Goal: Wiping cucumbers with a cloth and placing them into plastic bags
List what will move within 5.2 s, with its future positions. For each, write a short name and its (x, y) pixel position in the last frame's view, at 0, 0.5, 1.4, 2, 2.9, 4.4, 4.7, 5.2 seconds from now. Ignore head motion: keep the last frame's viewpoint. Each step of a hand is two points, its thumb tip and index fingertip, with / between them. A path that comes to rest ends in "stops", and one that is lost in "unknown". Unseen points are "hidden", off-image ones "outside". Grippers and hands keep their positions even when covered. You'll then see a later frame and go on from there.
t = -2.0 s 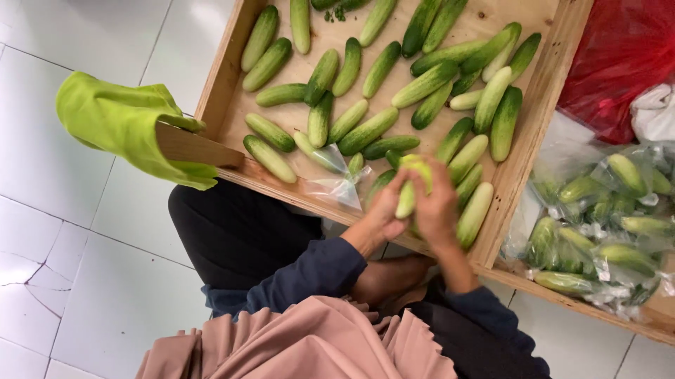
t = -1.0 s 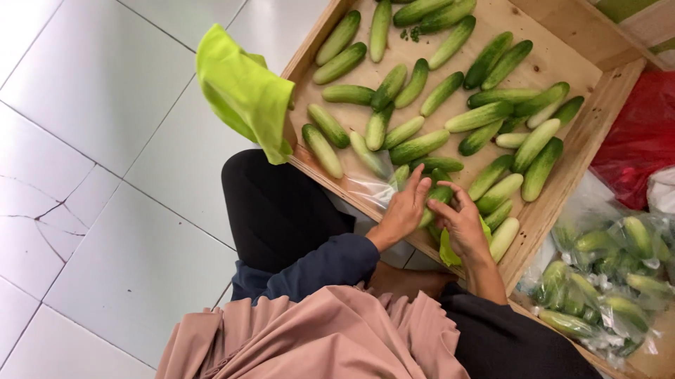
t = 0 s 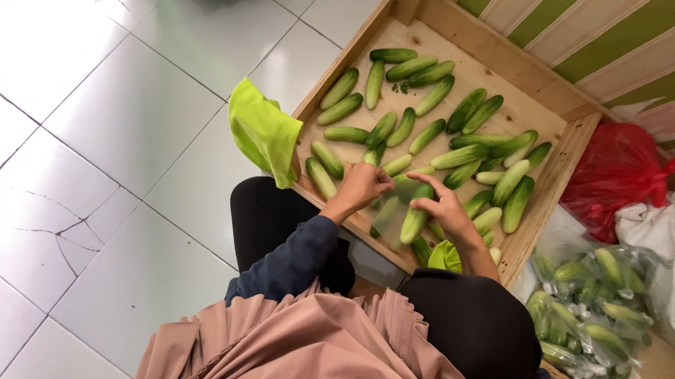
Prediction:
pale cucumber with dark green end: (417, 214) (447, 196) (563, 173) (500, 181) (449, 203) (438, 193) (453, 185) (449, 184)
clear plastic bag: (393, 205) (414, 181) (480, 181) (466, 211) (451, 197) (511, 180) (523, 176) (515, 198)
left hand: (393, 188)/(391, 186) (422, 179)/(425, 154) (486, 193)/(482, 192) (478, 164)/(489, 170) (459, 145)/(477, 142) (446, 177)/(445, 173) (444, 182)/(456, 160) (425, 188)/(422, 168)
right hand: (411, 207)/(412, 175) (440, 189)/(438, 168) (560, 169)/(575, 142) (500, 182)/(536, 150) (471, 179)/(473, 168) (460, 184)/(464, 157) (484, 169)/(475, 163) (489, 182)/(479, 163)

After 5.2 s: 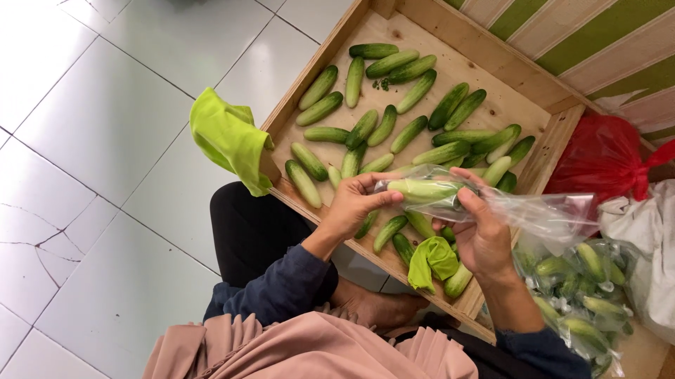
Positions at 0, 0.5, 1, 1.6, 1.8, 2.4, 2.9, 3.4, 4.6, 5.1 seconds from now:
pale cucumber with dark green end: (426, 192) (429, 189) (412, 224) (407, 223) (405, 233) (395, 235) (391, 227) (391, 245) (382, 259) (382, 272)
clear plastic bag: (490, 205) (485, 207) (469, 224) (463, 198) (450, 214) (451, 217) (435, 204) (426, 221) (414, 239) (430, 246)
left hand: (403, 196)/(401, 175) (407, 205)/(401, 160) (415, 251)/(436, 194) (413, 248)/(435, 208) (406, 257)/(422, 234) (417, 254)/(423, 234) (416, 246)/(422, 212) (416, 268)/(426, 242) (424, 251)/(416, 256) (419, 261)/(410, 278)
right hand: (463, 191)/(455, 170) (461, 204)/(459, 172) (425, 227)/(422, 197) (456, 203)/(461, 178) (445, 201)/(449, 196) (515, 197)/(516, 185) (480, 198)/(480, 193) (452, 197)/(454, 197) (419, 208)/(424, 209) (498, 196)/(498, 193)

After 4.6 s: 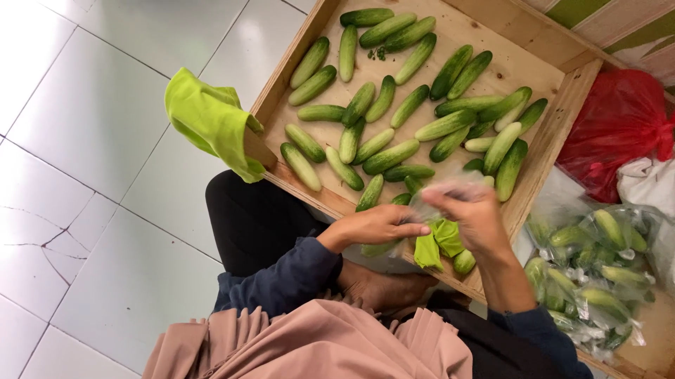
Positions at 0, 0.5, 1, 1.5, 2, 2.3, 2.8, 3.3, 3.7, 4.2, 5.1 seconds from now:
pale cucumber with dark green end: (384, 241) (384, 254) (386, 263) (416, 213) (406, 224) (393, 253) (389, 261) (388, 262) (388, 262) (388, 259) (381, 253)
clear plastic bag: (416, 219) (432, 226) (425, 233) (410, 162) (415, 173) (437, 210) (434, 233) (431, 234) (432, 238) (432, 228) (423, 219)
left hand: (426, 230)/(419, 236) (421, 242)/(414, 259) (428, 252)/(415, 264) (424, 172)/(435, 186) (426, 178)/(430, 198) (433, 219)/(429, 235) (434, 239)/(426, 254) (432, 245)/(418, 259) (433, 244)/(420, 258) (429, 237)/(417, 253) (420, 226)/(410, 242)
right hand: (418, 186)/(424, 187) (503, 168)/(504, 165) (446, 183)/(454, 177) (432, 213)/(438, 179) (404, 243)/(403, 244) (426, 217)/(427, 214) (485, 200)/(484, 200) (427, 221)/(428, 218) (469, 202)/(461, 205) (428, 223)/(425, 219) (466, 204)/(447, 216)

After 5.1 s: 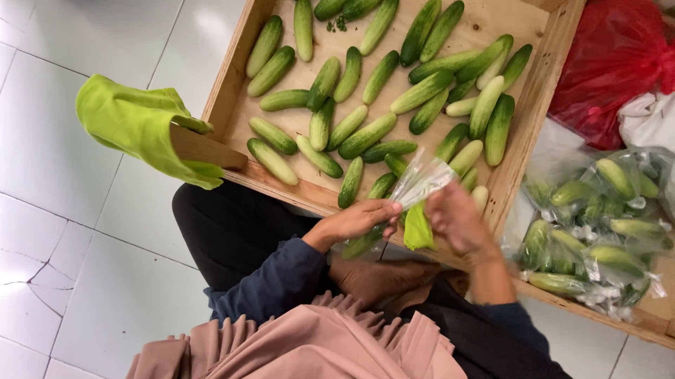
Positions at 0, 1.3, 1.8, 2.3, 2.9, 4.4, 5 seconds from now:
pale cucumber with dark green end: (363, 241) (385, 238) (380, 236) (379, 232) (380, 231) hidden hidden
clear plastic bag: (403, 198) (424, 200) (423, 211) (425, 198) (427, 199) (400, 216) (420, 199)
left hand: (400, 206)/(393, 225) (416, 204)/(416, 222) (421, 214)/(413, 231) (418, 204)/(412, 223) (421, 206)/(412, 225) (410, 205)/(393, 219) (428, 193)/(439, 165)
right hand: (445, 176)/(427, 192) (480, 188)/(461, 184) (463, 181)/(451, 183) (435, 195)/(432, 196) (488, 191)/(481, 166) (417, 221)/(421, 230) (433, 185)/(426, 189)

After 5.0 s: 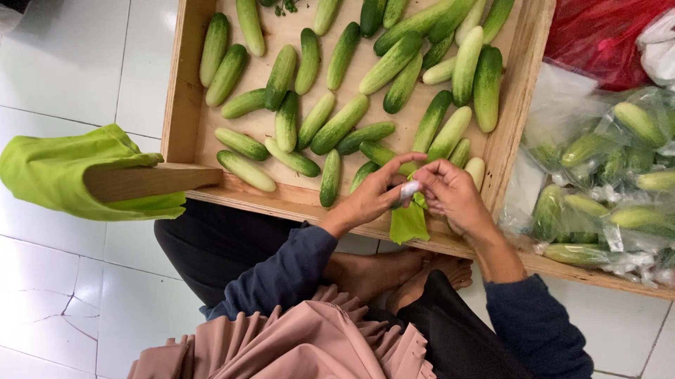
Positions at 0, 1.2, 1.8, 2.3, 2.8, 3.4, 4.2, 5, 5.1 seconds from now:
pale cucumber with dark green end: hidden hidden hidden hidden hidden hidden (463, 200) (662, 172) (656, 166)
clear plastic bag: (407, 192) (405, 190) (400, 184) (398, 186) (396, 188) (405, 182) (471, 197) (671, 173) (663, 166)
left hand: (412, 186)/(422, 152) (407, 197)/(397, 188) (409, 190)/(403, 185) (399, 181)/(397, 178) (400, 188)/(401, 182) (406, 185)/(409, 175) (466, 215)/(490, 177) (627, 175)/(621, 154) (618, 169)/(611, 147)
right hand: (421, 173)/(415, 178) (411, 191)/(412, 183) (405, 187)/(406, 179) (407, 188)/(419, 154) (402, 187)/(414, 151) (413, 177)/(414, 172) (485, 184)/(490, 179) outside outside

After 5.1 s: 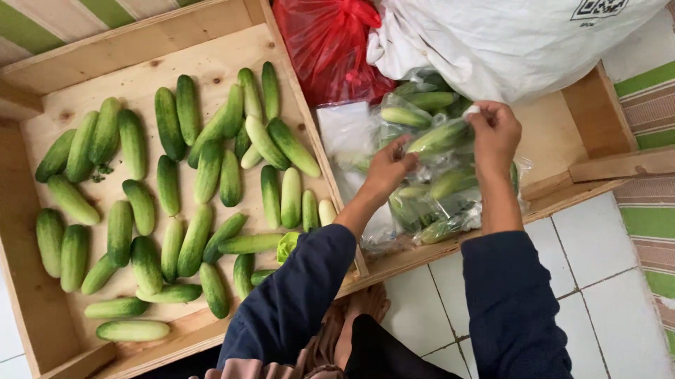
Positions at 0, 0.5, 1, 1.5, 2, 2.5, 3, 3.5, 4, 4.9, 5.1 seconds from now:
lime green wiping cloth: (288, 246) (288, 246) (288, 246) (281, 258) (277, 267) (288, 249) (300, 250) (303, 258) (296, 253) (231, 272) (247, 248)
green cucumber: (233, 111) (233, 111) (233, 111) (233, 111) (233, 111) (233, 111) (233, 111) (245, 98) (219, 143) (235, 289) (242, 285)
left hand: (416, 156)/(408, 139) (411, 166)/(410, 146) (299, 214)/(300, 201) (277, 263)/(278, 249) (287, 268)/(287, 254) (259, 163)/(255, 154) (253, 140)/(253, 134) (243, 120)/(245, 118) (233, 150)/(232, 154) (238, 260)/(253, 231) (254, 260)/(266, 234)
right hand: (470, 113)/(475, 106) (468, 117)/(471, 102) (310, 202)/(317, 204) (301, 257)/(299, 252) (270, 296)/(278, 262) (314, 230)/(314, 228) (326, 246)/(326, 245) (328, 253)/(327, 250) (331, 246)/(323, 234) (255, 246)/(263, 233) (274, 209)/(278, 200)

